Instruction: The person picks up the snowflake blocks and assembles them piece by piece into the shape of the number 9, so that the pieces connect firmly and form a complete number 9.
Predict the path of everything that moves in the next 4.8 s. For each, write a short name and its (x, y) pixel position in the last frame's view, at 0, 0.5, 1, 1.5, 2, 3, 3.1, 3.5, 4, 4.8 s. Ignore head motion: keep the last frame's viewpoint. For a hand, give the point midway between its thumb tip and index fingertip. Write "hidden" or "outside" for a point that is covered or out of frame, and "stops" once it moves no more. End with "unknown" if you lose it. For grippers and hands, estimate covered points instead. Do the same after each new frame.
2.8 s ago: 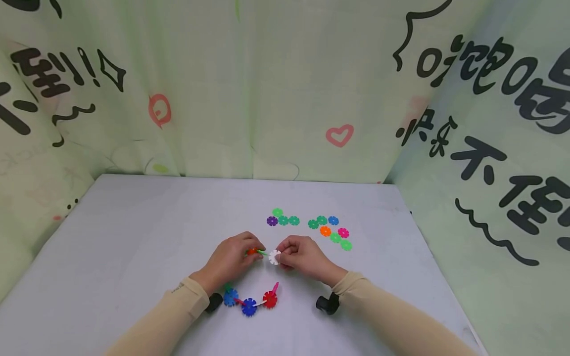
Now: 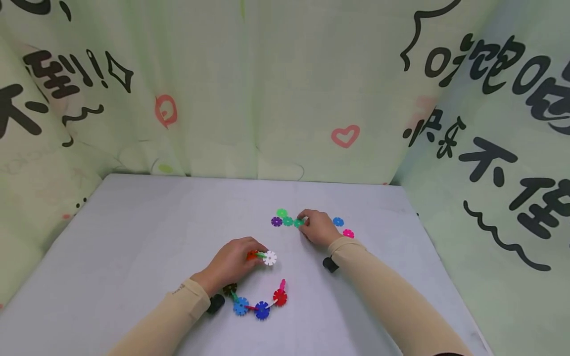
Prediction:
teal green snowflake block: (298, 222) (302, 228) (283, 257) (278, 257) stops
right hand: (306, 222) (310, 227) (295, 257) (289, 258) (288, 258) stops

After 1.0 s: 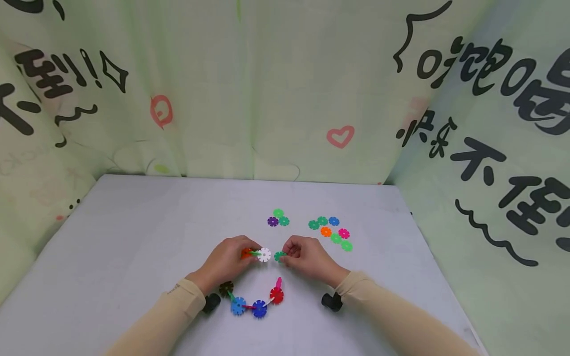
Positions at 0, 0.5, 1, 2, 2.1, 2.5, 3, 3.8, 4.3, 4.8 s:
teal green snowflake block: (280, 256) (275, 256) (274, 256) (272, 254) stops
right hand: (291, 256) (286, 257) (284, 257) (281, 256) stops

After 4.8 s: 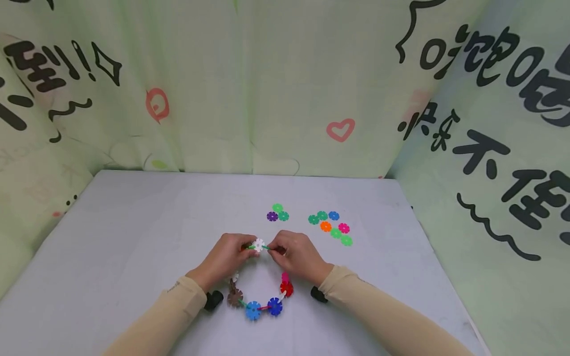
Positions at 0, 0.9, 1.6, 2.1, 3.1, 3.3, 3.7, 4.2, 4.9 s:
teal green snowflake block: (283, 216) (283, 216) (283, 216) (283, 216) (284, 217) (286, 219) (286, 220) (287, 231) (277, 252)
right hand: (277, 250) (282, 247) (279, 250) (294, 236) (294, 217) (296, 218) (297, 219) (295, 227) (286, 248)

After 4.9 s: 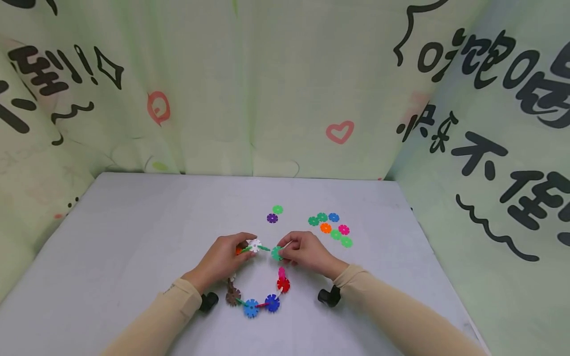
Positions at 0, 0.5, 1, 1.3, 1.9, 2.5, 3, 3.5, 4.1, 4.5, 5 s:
teal green snowflake block: (277, 253) (275, 253) (273, 255) (272, 254) (271, 253) (269, 254) (267, 253) (266, 252) (265, 255) stops
left hand: (265, 246) (267, 245) (272, 249) (271, 249) (272, 247) (270, 249) (271, 249) (268, 252) (267, 252) (270, 253) (271, 256)
right hand: (286, 250) (284, 249) (283, 250) (283, 250) (282, 248) (281, 249) (279, 249) (291, 263) (286, 269) stops

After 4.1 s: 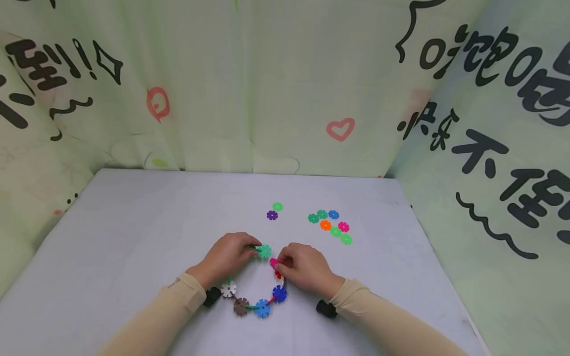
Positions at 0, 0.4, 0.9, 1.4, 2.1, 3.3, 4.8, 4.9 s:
right hand: (286, 265) (287, 263) (284, 263) (283, 265) (282, 257) (284, 258) (288, 243) (289, 238)

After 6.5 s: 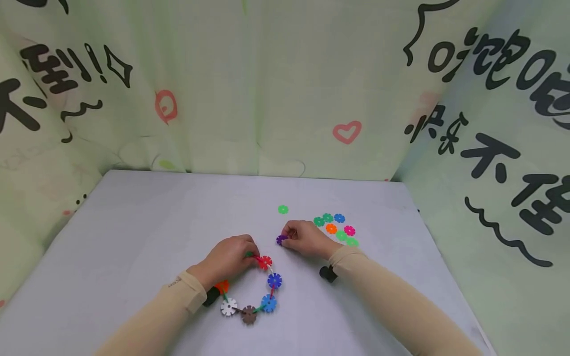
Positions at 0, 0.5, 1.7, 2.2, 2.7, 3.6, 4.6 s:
purple snowflake block: (281, 239) (281, 259) (275, 262) stops
right hand: (291, 240) (292, 260) (285, 263) (284, 263) (287, 259) (292, 226) (292, 214)

